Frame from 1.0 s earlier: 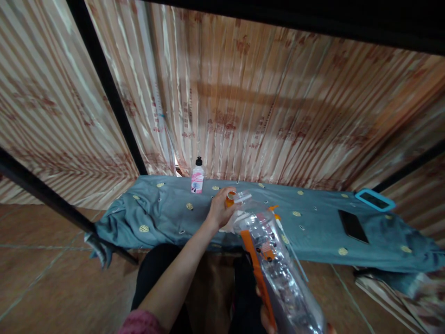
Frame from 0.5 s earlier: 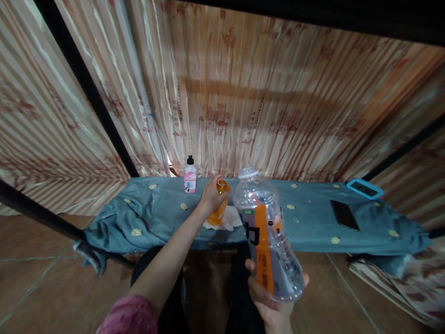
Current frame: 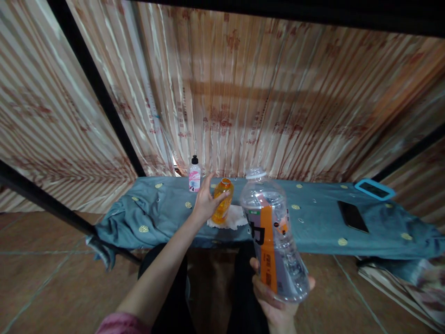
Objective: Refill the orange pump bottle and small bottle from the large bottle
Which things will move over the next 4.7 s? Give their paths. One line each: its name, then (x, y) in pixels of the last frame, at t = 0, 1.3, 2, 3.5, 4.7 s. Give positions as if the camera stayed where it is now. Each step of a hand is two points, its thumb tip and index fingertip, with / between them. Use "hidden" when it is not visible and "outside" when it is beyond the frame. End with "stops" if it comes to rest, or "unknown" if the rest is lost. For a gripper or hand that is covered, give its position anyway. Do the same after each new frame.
large clear plastic bottle with orange handle: (274, 239) (189, 210) (190, 199) stops
left hand: (227, 194)/(217, 174) (195, 213)/(185, 206) (198, 206)/(188, 197) (209, 250)/(194, 235) (226, 210)/(220, 197)
right hand: (312, 280)/(268, 246) (240, 264)/(232, 250) (240, 264)/(231, 251) (218, 270)/(218, 258) (276, 211)/(278, 214)

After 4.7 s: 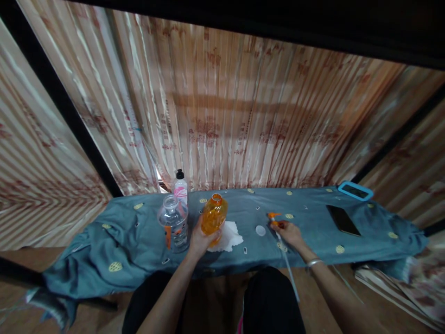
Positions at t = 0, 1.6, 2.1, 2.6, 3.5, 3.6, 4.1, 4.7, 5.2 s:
orange pump head with tube: (277, 228) (222, 186) (221, 191) (222, 193) stops
right hand: (272, 225)/(274, 227) (217, 197)/(218, 190) (217, 203)/(214, 194) (216, 207)/(215, 193) (218, 207)/(216, 196) (216, 206)/(218, 193) (214, 207)/(218, 194) (216, 209)/(214, 194) (218, 207)/(214, 195)

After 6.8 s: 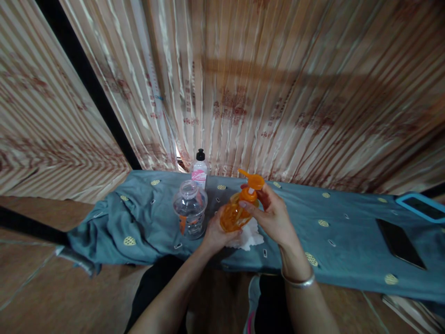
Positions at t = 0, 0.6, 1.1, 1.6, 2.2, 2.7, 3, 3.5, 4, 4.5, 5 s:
orange bottle: (236, 212) (235, 212) (237, 210) (238, 210) (235, 209) (234, 216) (240, 223) (242, 230) (245, 225) (245, 227) (249, 227)
orange pump head with tube: (252, 189) (250, 189) (250, 186) (250, 184) (245, 181) (249, 182) (253, 179) (257, 192) (259, 191) (263, 192) (265, 192)
white paper tissue: (248, 236) (248, 236) (248, 236) (240, 240) (254, 263) (252, 222) (250, 203) (263, 223) (264, 229) (265, 234) (289, 261)
left hand: (242, 231)/(232, 208) (242, 230)/(233, 207) (241, 229)/(233, 207) (242, 229)/(233, 205) (243, 228)/(234, 211) (244, 236)/(232, 209) (246, 248)/(236, 215) (236, 230)/(233, 209) (235, 226)/(237, 209) (241, 234)/(237, 212) (245, 240)/(237, 213)
right hand: (242, 202)/(246, 187) (241, 202)/(242, 189) (269, 198)/(259, 184) (243, 233)/(241, 220) (264, 247)/(262, 247) (256, 215)/(260, 200) (242, 194)/(247, 190) (247, 218)/(253, 200) unknown

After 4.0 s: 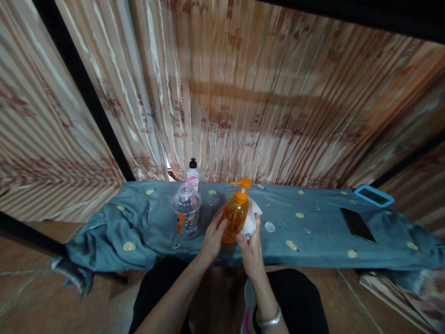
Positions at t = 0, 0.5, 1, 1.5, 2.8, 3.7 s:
white paper tissue: (244, 210) (245, 214) (259, 224) (234, 216) (231, 206) (240, 231)
left hand: (226, 219)/(227, 207) (231, 226)/(227, 209) (234, 230)/(227, 210) (232, 230)/(227, 211) (223, 220)/(227, 214) (232, 191)/(238, 193)

